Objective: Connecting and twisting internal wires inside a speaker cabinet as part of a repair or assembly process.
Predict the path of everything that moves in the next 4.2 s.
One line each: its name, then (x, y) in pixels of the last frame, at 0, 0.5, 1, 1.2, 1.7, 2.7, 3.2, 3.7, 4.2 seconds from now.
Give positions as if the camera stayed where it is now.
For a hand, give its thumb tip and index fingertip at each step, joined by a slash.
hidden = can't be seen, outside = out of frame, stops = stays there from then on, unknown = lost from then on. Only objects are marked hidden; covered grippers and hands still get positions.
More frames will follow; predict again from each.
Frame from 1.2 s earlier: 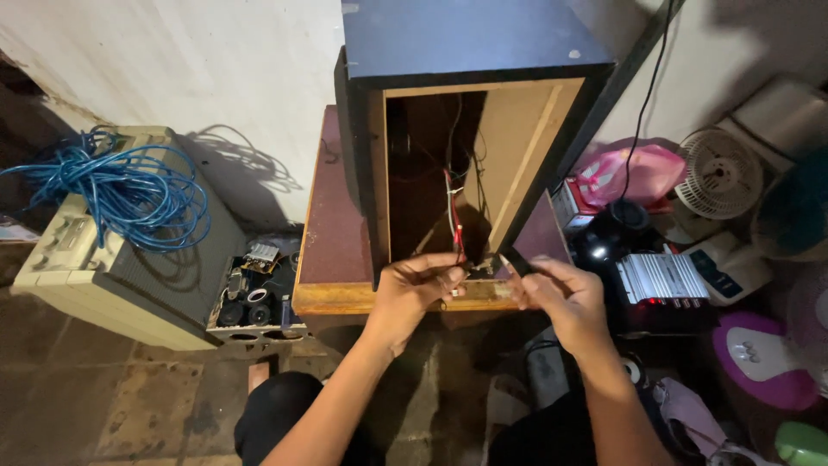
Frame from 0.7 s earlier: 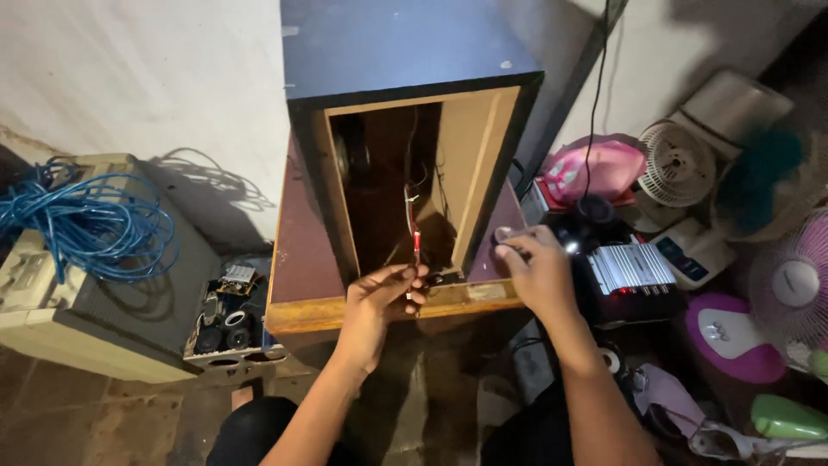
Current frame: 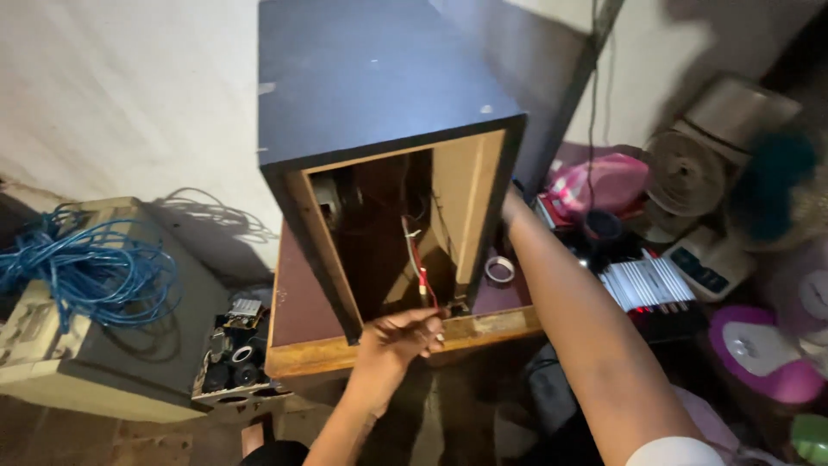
small dark connector piece: hidden hidden (521, 224) (521, 262) (443, 335) (444, 327) stops
right hand: (476, 194)/(474, 191) (480, 190)/(472, 178) (522, 210)/(523, 198) (519, 267)/(528, 253) (450, 340)/(447, 329) (445, 337)/(448, 324) (451, 331)/(447, 322) stops

